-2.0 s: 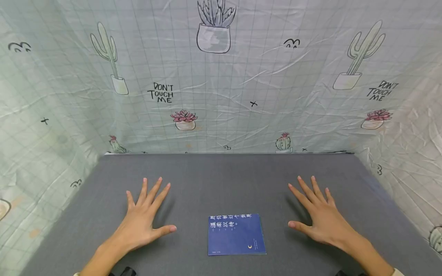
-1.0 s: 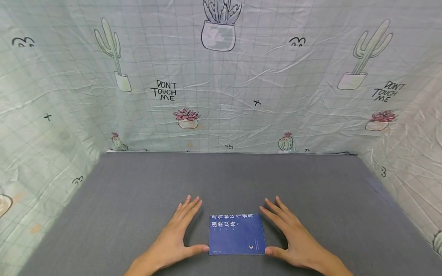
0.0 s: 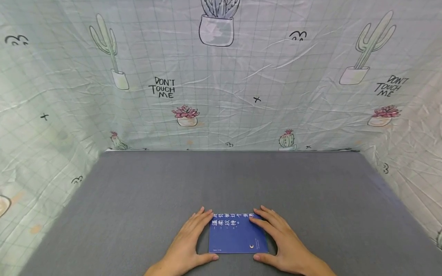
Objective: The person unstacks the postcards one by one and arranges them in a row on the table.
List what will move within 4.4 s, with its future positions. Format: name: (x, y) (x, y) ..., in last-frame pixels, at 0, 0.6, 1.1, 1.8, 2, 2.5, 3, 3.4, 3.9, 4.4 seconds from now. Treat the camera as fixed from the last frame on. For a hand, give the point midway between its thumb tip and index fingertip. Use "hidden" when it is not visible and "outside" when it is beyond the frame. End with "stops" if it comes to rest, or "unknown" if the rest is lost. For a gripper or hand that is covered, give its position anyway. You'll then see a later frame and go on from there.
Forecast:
blue postcard: (238, 232) (237, 235) (237, 235) (236, 224) (232, 218) (224, 206) (212, 194) (205, 185) (194, 177) (187, 171)
left hand: (215, 236) (216, 237) (216, 238) (216, 226) (213, 220) (204, 209) (195, 196) (189, 186) unknown
right hand: (249, 238) (249, 240) (249, 240) (249, 232) (247, 226) (238, 214) (225, 201) (218, 192) (207, 182) (198, 175)

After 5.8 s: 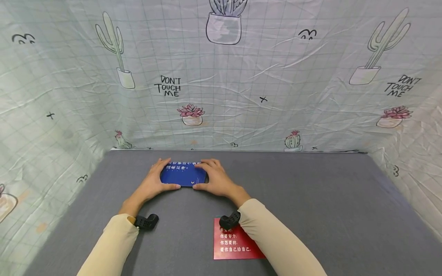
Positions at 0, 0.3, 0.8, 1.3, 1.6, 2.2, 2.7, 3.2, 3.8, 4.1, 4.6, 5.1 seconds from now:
left hand: (173, 173) (172, 173) (173, 174) (173, 175) (172, 173) (180, 177) (192, 191) (207, 211) (218, 229) (220, 233) (223, 238) (223, 238)
right hand: (192, 176) (191, 177) (192, 178) (192, 179) (197, 176) (207, 185) (220, 197) (232, 214) (245, 232) (248, 236) (254, 239) (255, 245)

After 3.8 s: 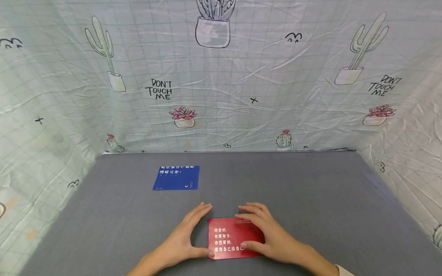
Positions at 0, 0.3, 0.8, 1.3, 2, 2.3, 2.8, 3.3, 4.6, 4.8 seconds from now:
red postcard: (237, 238) (237, 238) (237, 237) (238, 238) (238, 237) (237, 234) (236, 223) (234, 213) (231, 185) (230, 183)
left hand: (212, 229) (214, 234) (216, 238) (216, 238) (217, 239) (217, 237) (214, 225) (212, 215) (210, 187) (209, 184)
right hand: (238, 232) (241, 236) (247, 239) (248, 244) (248, 242) (248, 238) (249, 231) (248, 221) (243, 191) (241, 188)

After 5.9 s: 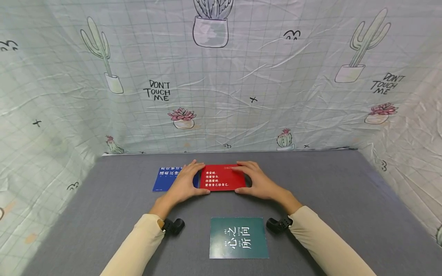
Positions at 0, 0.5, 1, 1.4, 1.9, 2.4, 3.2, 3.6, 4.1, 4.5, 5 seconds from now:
right hand: (233, 180) (231, 181) (232, 182) (232, 182) (233, 181) (240, 189) (246, 214) (250, 225) (254, 236) (254, 241) (254, 241)

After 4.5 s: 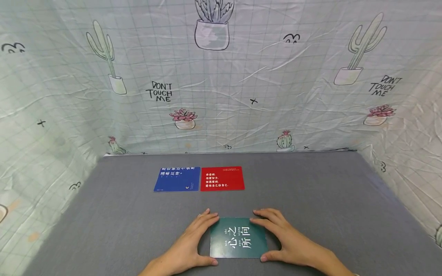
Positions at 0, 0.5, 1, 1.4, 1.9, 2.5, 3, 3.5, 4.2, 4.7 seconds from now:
green postcard with four large characters: (238, 238) (239, 237) (239, 237) (239, 237) (240, 237) (241, 230) (245, 219) (251, 204) (261, 190) (265, 179)
left hand: (219, 240) (219, 240) (219, 239) (219, 239) (220, 239) (221, 232) (224, 223) (231, 207) (242, 193) (246, 182)
right hand: (254, 240) (254, 240) (254, 241) (254, 242) (254, 241) (255, 237) (259, 225) (267, 212) (276, 197) (279, 185)

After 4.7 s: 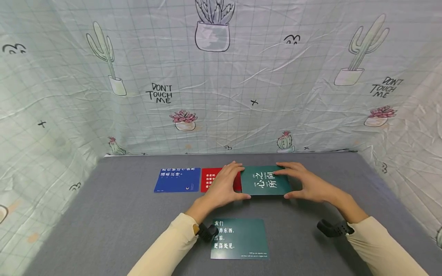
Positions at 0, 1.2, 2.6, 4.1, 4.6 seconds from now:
right hand: (279, 186) (279, 181) (278, 181) (268, 196) (260, 213)

